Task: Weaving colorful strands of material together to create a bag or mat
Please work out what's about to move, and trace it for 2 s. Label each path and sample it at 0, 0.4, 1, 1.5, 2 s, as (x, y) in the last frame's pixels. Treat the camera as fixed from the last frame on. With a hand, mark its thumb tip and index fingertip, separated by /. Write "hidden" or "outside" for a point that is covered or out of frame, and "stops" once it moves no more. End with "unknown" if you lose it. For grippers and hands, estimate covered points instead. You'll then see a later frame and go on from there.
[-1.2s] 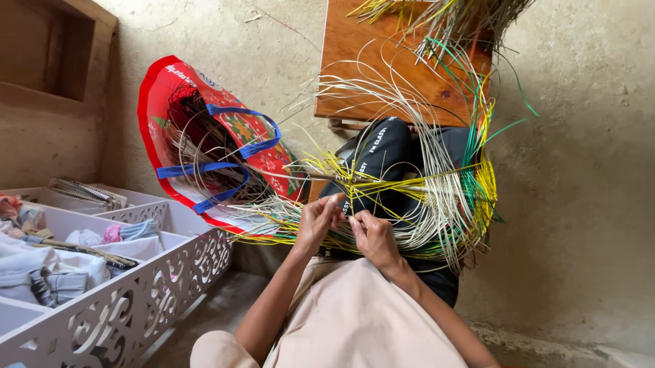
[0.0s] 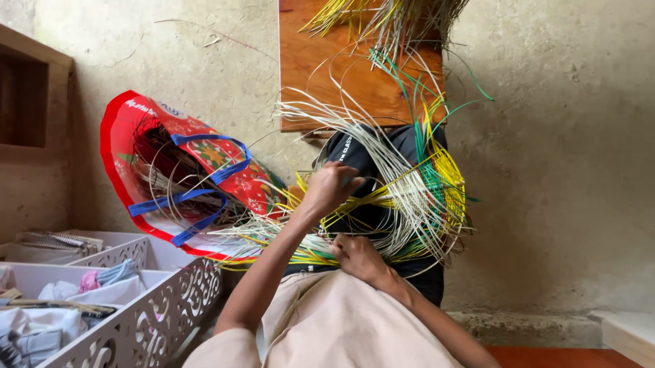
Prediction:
left hand: (362, 182)/(357, 177) (429, 144)/(428, 142) (336, 85)/(325, 99) (380, 191)/(380, 186) (391, 193)/(391, 188)
right hand: (334, 248)/(338, 252) (333, 256)/(341, 259) (336, 255)/(342, 257) (367, 230)/(362, 226) (388, 217)/(390, 215)

